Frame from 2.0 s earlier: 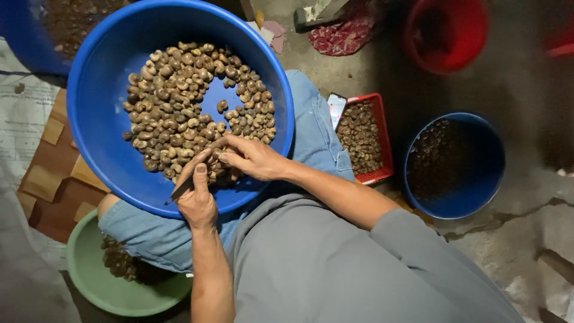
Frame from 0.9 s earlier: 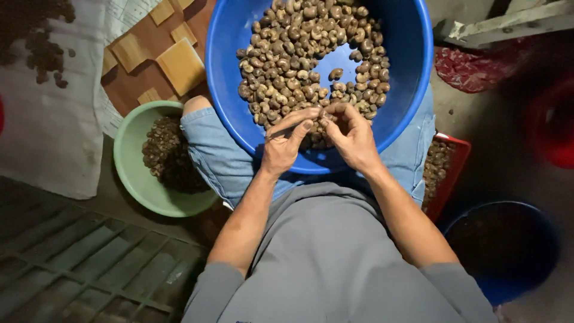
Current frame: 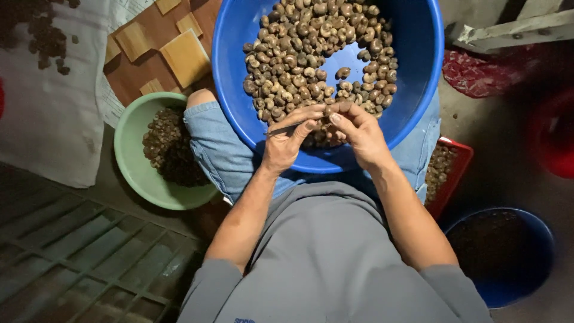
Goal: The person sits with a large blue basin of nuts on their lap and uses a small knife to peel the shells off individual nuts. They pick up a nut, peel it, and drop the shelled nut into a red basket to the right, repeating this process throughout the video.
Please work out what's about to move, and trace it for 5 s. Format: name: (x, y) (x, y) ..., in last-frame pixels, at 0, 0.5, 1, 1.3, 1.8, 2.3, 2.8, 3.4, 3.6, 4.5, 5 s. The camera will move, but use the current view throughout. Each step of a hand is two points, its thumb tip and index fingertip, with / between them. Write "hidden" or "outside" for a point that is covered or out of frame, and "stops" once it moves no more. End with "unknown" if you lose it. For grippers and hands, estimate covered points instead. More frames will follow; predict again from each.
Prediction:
small dark knife: (284, 130) (284, 130) (283, 129) (282, 128) (281, 127) (283, 129) (279, 123) (281, 121) (278, 120) (273, 126) (282, 128)
brown cashew nut: (327, 112) (328, 111) (327, 113) (326, 115) (324, 113) (325, 114) (456, 121) hidden hidden hidden hidden
left hand: (315, 121)/(321, 113) (317, 121)/(322, 114) (314, 121)/(320, 113) (313, 119)/(319, 111) (309, 118)/(315, 110) (312, 119)/(320, 111) (305, 112)/(309, 109) (304, 109)/(310, 102) (302, 110)/(306, 103) (295, 114)/(305, 106) (310, 120)/(318, 114)
right hand: (338, 115)/(332, 108) (335, 117)/(328, 107) (330, 122)/(329, 108) (326, 124)/(327, 108) (324, 124)/(328, 108) (326, 123)/(326, 108) (458, 121)/(454, 115) (472, 123)/(480, 111) (374, 74)/(376, 57) (336, 113)/(332, 96) (326, 125)/(328, 104)

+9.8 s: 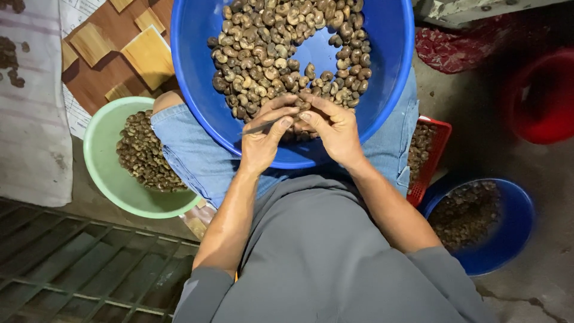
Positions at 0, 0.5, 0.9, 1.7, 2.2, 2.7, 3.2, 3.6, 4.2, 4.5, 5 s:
small dark knife: (260, 127) (258, 123) (260, 118) (269, 118) (271, 114) (270, 113) (271, 113) (273, 112) (271, 115) (272, 125) (274, 140)
brown cashew nut: (303, 106) (321, 99) (455, 114) hidden hidden hidden hidden hidden hidden hidden hidden
left hand: (291, 117)/(297, 109) (284, 110)/(289, 102) (285, 110)/(289, 103) (290, 106)/(293, 103) (291, 107)/(291, 102) (289, 106)/(288, 102) (291, 106)/(291, 102) (292, 105)/(292, 102) (294, 106)/(298, 100) (301, 124)/(306, 115) (296, 137)/(302, 129)
right hand: (305, 116)/(305, 99) (323, 107)/(324, 90) (454, 118)/(457, 111) (412, 133)/(427, 124) (409, 130)/(428, 112) (417, 126)/(424, 113) (420, 130)/(423, 117) (417, 131)/(429, 116) (442, 106)/(455, 88) (443, 40)/(452, 13) (257, 70)/(257, 39)

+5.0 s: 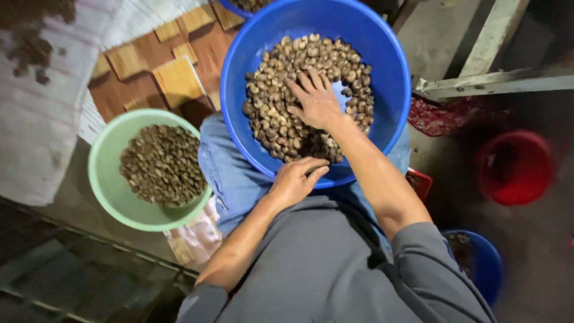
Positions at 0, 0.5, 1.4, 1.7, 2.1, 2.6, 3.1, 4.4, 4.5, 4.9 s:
small dark knife: (303, 168) (304, 163) (295, 151) (293, 151) (290, 149) (295, 152) stops
left hand: (324, 168)/(329, 161) (320, 160)/(328, 154) (318, 142)/(327, 136) (316, 141)/(324, 136) (313, 141)/(320, 136) (319, 144)/(326, 139) (319, 148)/(324, 140) (313, 144)/(321, 138) (315, 144)/(323, 138) (318, 146)/(325, 139)
right hand: (289, 109)/(292, 85) (302, 107)/(302, 97) (333, 141)/(334, 132) (328, 145)/(330, 130) (326, 147)/(325, 131) (333, 146)/(328, 128) (336, 146)/(330, 129) (335, 143)/(332, 130) stops

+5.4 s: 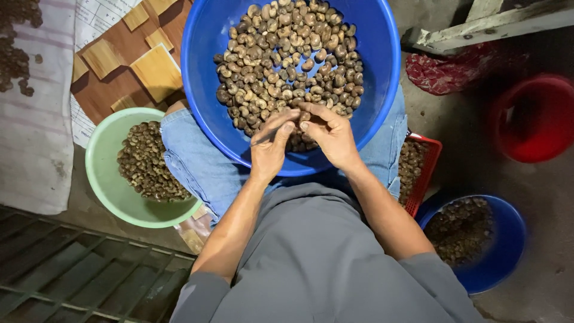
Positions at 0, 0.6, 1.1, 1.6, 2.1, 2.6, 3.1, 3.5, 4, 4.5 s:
small dark knife: (267, 136) (265, 135) (265, 135) (270, 132) (270, 129) (267, 127) (268, 128) (253, 131) (263, 139) (262, 140)
brown cashew nut: (304, 118) (303, 117) (305, 116) (332, 115) hidden hidden hidden hidden hidden hidden
brown cashew nut: hidden hidden hidden hidden hidden hidden hidden (311, 79) (300, 120) (300, 119)
left hand: (293, 125)/(298, 115) (290, 123)/(296, 115) (293, 124)/(299, 117) (292, 120)/(299, 114) (292, 117)/(297, 114) (288, 118)/(295, 111) (286, 118)/(295, 113) (269, 114)/(278, 105) (285, 128)/(293, 118) (285, 129)/(293, 117)
right hand: (303, 126)/(304, 106) (302, 126)/(306, 109) (307, 121)/(310, 108) (326, 123)/(337, 108) (413, 167)/(415, 169) (405, 81)/(412, 69) (321, 73)/(319, 57) (311, 87)/(315, 75) (303, 123)/(301, 109) (304, 124)/(301, 111)

